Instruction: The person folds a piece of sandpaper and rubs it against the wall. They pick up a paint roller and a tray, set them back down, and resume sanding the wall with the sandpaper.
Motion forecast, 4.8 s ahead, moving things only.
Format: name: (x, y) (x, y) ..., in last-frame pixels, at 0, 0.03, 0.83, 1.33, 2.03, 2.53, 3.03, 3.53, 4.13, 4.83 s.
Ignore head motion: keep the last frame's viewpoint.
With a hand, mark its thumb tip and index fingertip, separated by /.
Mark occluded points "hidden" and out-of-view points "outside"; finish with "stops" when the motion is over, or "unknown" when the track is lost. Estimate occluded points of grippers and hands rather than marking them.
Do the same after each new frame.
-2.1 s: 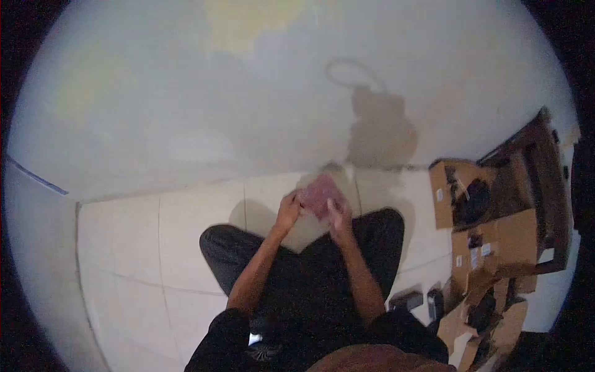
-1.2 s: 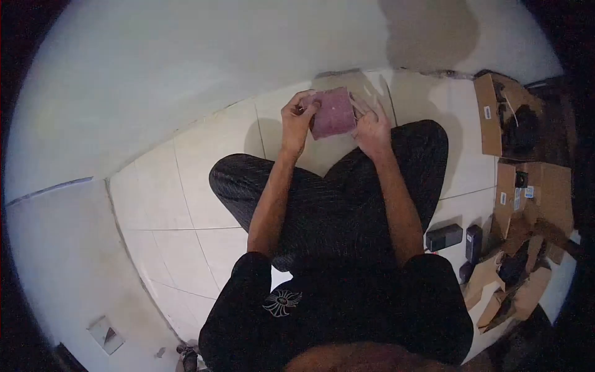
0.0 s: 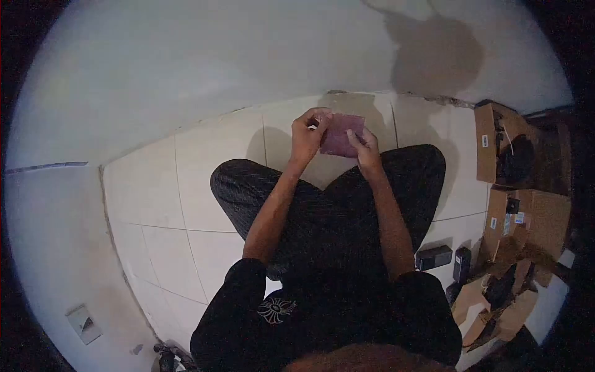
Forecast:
left hand: (330, 116)/(329, 109) (329, 117)/(328, 110) (322, 122)/(321, 117) (322, 123)/(322, 117) (318, 124)/(319, 119) (319, 122)/(320, 120) (316, 121)/(317, 114) (321, 122)/(321, 119) (317, 127)/(319, 118) (324, 120)/(322, 119)

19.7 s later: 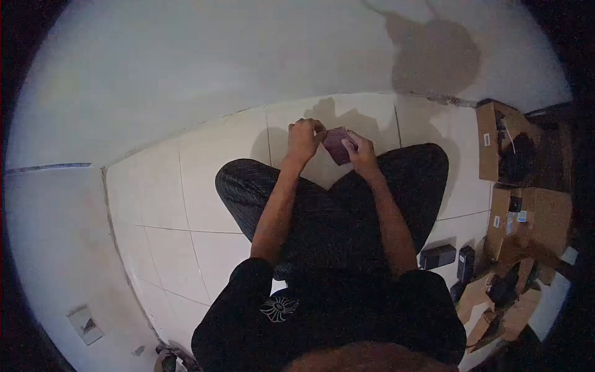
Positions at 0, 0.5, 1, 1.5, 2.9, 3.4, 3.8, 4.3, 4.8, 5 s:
left hand: (323, 131)/(322, 128) (324, 131)/(320, 128) (323, 129)/(324, 128) (323, 130)/(321, 129) (319, 127)/(319, 125) (311, 128)/(319, 124) (313, 125)/(318, 116) (322, 127)/(314, 128) (324, 132)/(327, 122) (322, 131)/(324, 125)

